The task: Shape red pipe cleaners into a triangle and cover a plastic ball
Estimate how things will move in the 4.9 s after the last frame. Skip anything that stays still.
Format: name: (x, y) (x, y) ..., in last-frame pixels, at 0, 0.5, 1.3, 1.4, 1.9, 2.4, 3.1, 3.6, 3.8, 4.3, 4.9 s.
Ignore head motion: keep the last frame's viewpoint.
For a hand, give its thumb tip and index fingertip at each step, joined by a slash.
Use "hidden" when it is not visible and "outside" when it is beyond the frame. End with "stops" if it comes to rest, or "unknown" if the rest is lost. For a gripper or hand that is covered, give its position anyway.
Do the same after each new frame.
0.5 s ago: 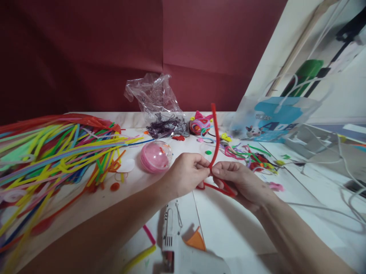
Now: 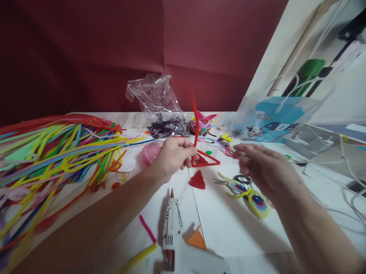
red pipe cleaner with a triangular loop: (196, 149) (181, 144) (184, 164) (185, 165) (190, 168) (191, 169) (187, 170) (180, 162) (177, 161) (177, 161) (186, 168)
left hand: (196, 152)/(196, 155) (184, 146)/(181, 149) (187, 164)/(183, 167) (189, 166)/(185, 170) (193, 174)/(192, 174) (191, 176)/(195, 180) (191, 171)/(188, 177) (182, 162)/(180, 166) (179, 162)/(179, 165) (180, 163)/(179, 166) (189, 170)/(188, 174)
right hand: (237, 151)/(233, 152) (223, 180)/(220, 179) (194, 167)/(193, 168) (190, 172)/(191, 171) (200, 174)/(197, 178) (200, 176)/(195, 179) (200, 175)/(196, 178) (201, 183)/(201, 181) (202, 186)/(198, 179) (212, 173)/(216, 175) (206, 173)/(209, 174)

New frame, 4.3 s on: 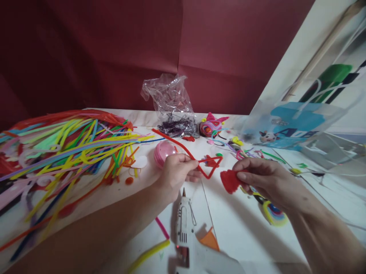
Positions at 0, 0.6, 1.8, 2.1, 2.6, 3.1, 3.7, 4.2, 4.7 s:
red pipe cleaner with a triangular loop: (194, 160) (204, 167) (202, 164) (204, 165) (205, 169) (208, 178) (207, 179) (200, 169) (195, 157)
solid red fuzzy triangle: (230, 180) (219, 178) (221, 169) (224, 171) (225, 173) (229, 181) (229, 183) (219, 174) (225, 174)
left hand: (198, 162)/(197, 165) (207, 169)/(207, 173) (207, 165)/(206, 170) (208, 168)/(210, 173) (211, 172)/(213, 175) (216, 183)/(216, 188) (218, 184)/(216, 190) (206, 172)/(207, 174) (196, 156)/(196, 159)
right hand: (233, 174)/(234, 176) (227, 174)/(228, 174) (234, 166)/(235, 177) (235, 167)/(231, 170) (233, 167)/(229, 168) (231, 169)/(231, 176) (230, 170)/(228, 176) (225, 172)/(219, 166) (226, 177)/(220, 166)

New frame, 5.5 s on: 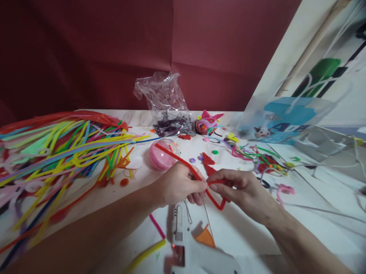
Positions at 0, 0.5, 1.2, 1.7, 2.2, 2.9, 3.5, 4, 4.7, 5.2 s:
red pipe cleaner with a triangular loop: (203, 183) (204, 183) (202, 186) (203, 180) (204, 182) (200, 171) (199, 172) (201, 177) (207, 182) (207, 182)
left hand: (209, 185)/(206, 190) (206, 185)/(207, 189) (204, 186)/(204, 191) (205, 181)/(204, 185) (207, 183)/(205, 188) (201, 168)/(202, 173) (201, 169)/(201, 174) (204, 176)/(203, 179) (209, 182)/(211, 187) (208, 181)/(207, 190)
right hand: (211, 184)/(207, 188) (214, 185)/(211, 192) (212, 185)/(207, 192) (217, 172)/(213, 169) (224, 165)/(226, 176) (214, 177)/(214, 177) (210, 181)/(211, 181) (219, 169)/(214, 167) (214, 182)/(215, 185) (214, 179)/(216, 184)

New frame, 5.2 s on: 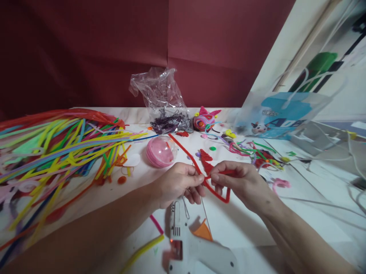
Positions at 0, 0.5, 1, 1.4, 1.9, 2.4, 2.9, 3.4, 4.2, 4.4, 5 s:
red pipe cleaner with a triangular loop: (203, 178) (200, 175) (196, 174) (195, 176) (195, 177) (195, 178) (194, 174) (191, 159) (197, 165) (201, 169) (208, 178)
left hand: (204, 177)/(203, 186) (201, 173)/(198, 181) (202, 173)/(191, 181) (199, 174)/(190, 181) (200, 177)/(192, 185) (200, 178)/(192, 185) (197, 174)/(192, 180) (193, 157)/(193, 166) (200, 164)/(198, 171) (204, 168)/(202, 176) (212, 178)/(209, 183)
right hand: (210, 175)/(212, 179) (217, 164)/(213, 166) (208, 183)/(208, 185) (207, 180)/(210, 189) (210, 183)/(210, 191) (211, 185)/(210, 192) (213, 168)/(207, 170) (213, 167)/(213, 171) (220, 162)/(217, 169) (219, 165)/(220, 173) (214, 168)/(214, 182)

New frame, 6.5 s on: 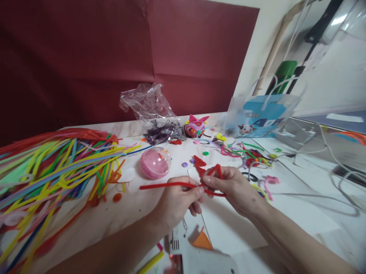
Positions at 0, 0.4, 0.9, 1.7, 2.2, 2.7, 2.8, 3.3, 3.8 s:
red pipe cleaner with a triangular loop: (201, 188) (187, 176) (187, 175) (199, 188) (198, 188) (198, 189) (198, 189) (199, 190) (198, 192)
left hand: (204, 188)/(203, 195) (192, 174)/(191, 183) (190, 173)/(189, 179) (203, 190)/(199, 193) (200, 190)/(197, 190) (200, 191)/(197, 191) (200, 190)/(197, 191) (200, 192)/(198, 192) (201, 197)/(198, 198)
right hand: (201, 178)/(206, 190) (205, 170)/(209, 182) (202, 180)/(207, 191) (200, 185)/(205, 194) (202, 185)/(208, 192) (202, 185)/(208, 193) (202, 185)/(208, 193) (202, 187)/(211, 196) (199, 189)/(206, 196)

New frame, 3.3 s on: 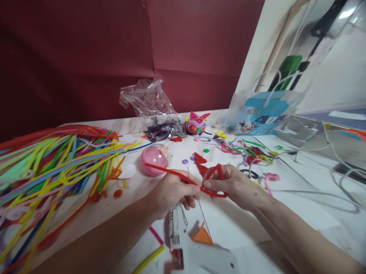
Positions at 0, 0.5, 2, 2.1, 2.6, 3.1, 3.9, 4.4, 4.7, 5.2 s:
red pipe cleaner with a triangular loop: (200, 186) (199, 188) (195, 181) (196, 182) (197, 183) (189, 173) (193, 179) (188, 172) (187, 165) (181, 163)
left hand: (201, 189)/(198, 189) (202, 194)/(199, 194) (198, 183)/(193, 185) (199, 184)/(194, 186) (200, 186)/(196, 188) (192, 174)/(189, 177) (197, 182)/(192, 182) (191, 173)/(188, 174) (190, 169)/(187, 169) (184, 165)/(181, 166)
right hand: (203, 184)/(211, 192) (200, 186)/(207, 193) (210, 165)/(212, 171) (209, 166)/(210, 170) (209, 167)/(211, 173) (206, 167)/(209, 178) (209, 166)/(212, 176) (203, 180)/(210, 185) (212, 164)/(216, 171) (210, 174)/(213, 175)

